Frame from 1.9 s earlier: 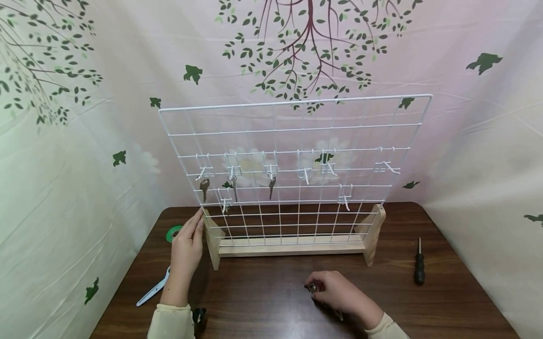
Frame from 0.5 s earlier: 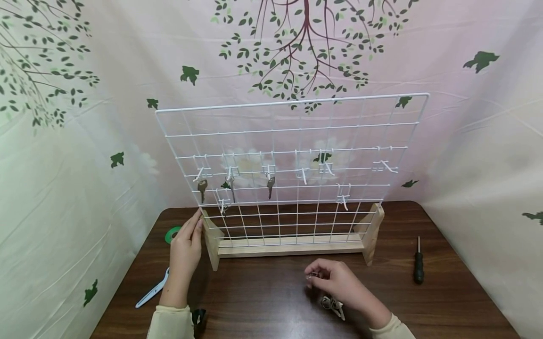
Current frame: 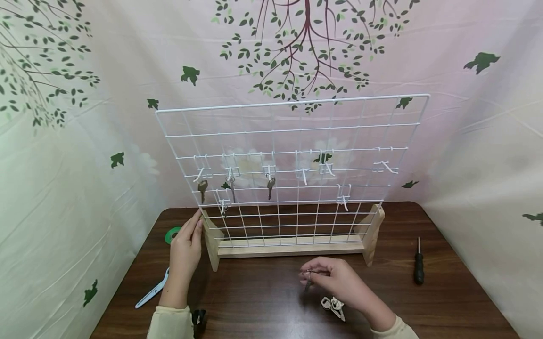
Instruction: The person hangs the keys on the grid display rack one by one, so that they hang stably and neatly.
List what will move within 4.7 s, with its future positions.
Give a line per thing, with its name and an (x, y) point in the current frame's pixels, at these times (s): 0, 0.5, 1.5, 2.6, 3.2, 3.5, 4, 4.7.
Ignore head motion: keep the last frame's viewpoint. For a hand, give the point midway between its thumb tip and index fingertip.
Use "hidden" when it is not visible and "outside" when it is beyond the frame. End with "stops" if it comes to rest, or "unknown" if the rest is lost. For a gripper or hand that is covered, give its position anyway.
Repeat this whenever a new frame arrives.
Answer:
silver key with ring: (308, 281) (305, 276) (304, 207) (301, 199) (301, 190) stops
right hand: (308, 278) (305, 269) (310, 198) (305, 187) (307, 190) (317, 196) (332, 226) (343, 252)

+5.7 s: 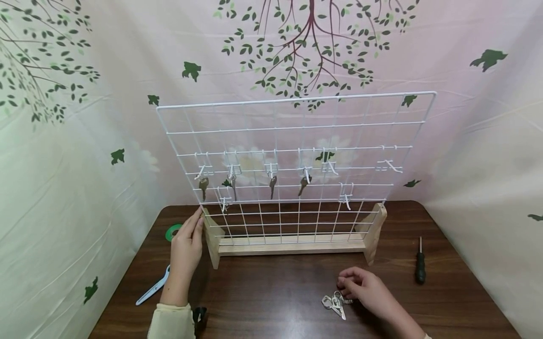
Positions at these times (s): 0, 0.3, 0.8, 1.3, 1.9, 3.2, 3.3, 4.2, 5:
silver key with ring: (341, 300) (341, 300) (339, 301) (339, 299) (340, 299) (338, 301) (337, 301) (328, 270) (333, 224)
right hand: (345, 285) (341, 298) (340, 307) (340, 304) (339, 304) (340, 300) (339, 298) (332, 262) (339, 213)

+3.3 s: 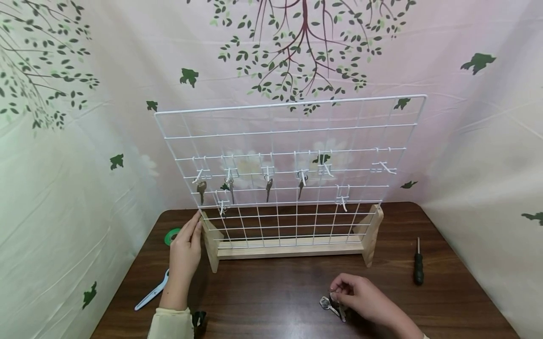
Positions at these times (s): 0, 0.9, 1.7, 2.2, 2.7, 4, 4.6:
silver key with ring: (334, 301) (325, 271) (328, 225) (331, 201) (329, 193) (329, 187) (330, 184)
right hand: (337, 299) (329, 263) (335, 214) (339, 190) (338, 181) (341, 182) (353, 199)

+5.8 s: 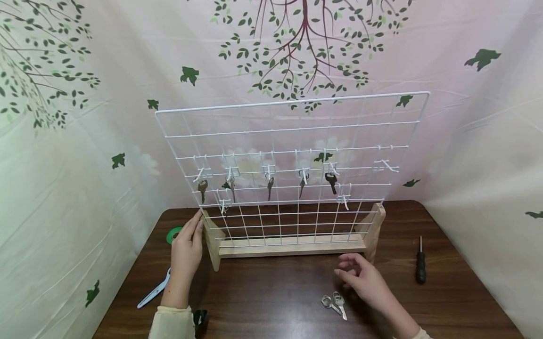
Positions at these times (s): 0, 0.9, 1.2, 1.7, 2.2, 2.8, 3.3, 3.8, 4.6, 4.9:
silver key with ring: (340, 304) (340, 304) (340, 305) (341, 305) (342, 307) (341, 308) (344, 308) (345, 305) (342, 292) (340, 286)
right hand: (343, 269) (342, 298) (343, 301) (343, 303) (343, 305) (345, 306) (346, 306) (347, 303) (340, 284) (337, 278)

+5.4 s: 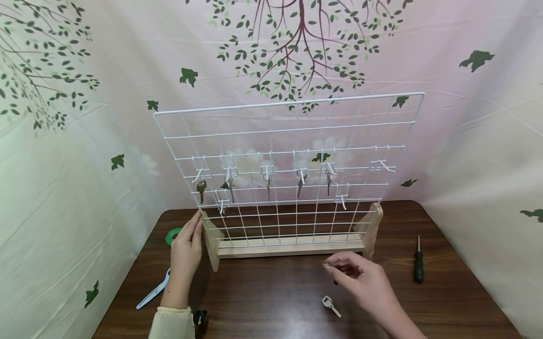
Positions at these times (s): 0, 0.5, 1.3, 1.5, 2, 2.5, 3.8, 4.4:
silver key with ring: (333, 275) (335, 252) (341, 223) (341, 223) (338, 219) (339, 215) (339, 210) (339, 210)
right hand: (332, 269) (341, 245) (353, 214) (352, 214) (349, 211) (349, 212) (337, 260) (331, 298)

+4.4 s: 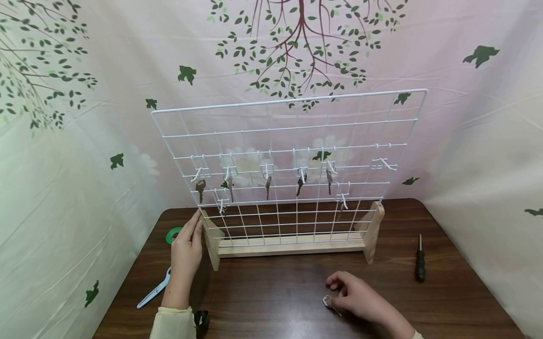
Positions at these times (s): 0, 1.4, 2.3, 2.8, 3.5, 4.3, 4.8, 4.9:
right hand: (332, 298) (328, 307) (327, 310) (330, 307) (330, 316) (333, 316) (326, 306) (324, 302)

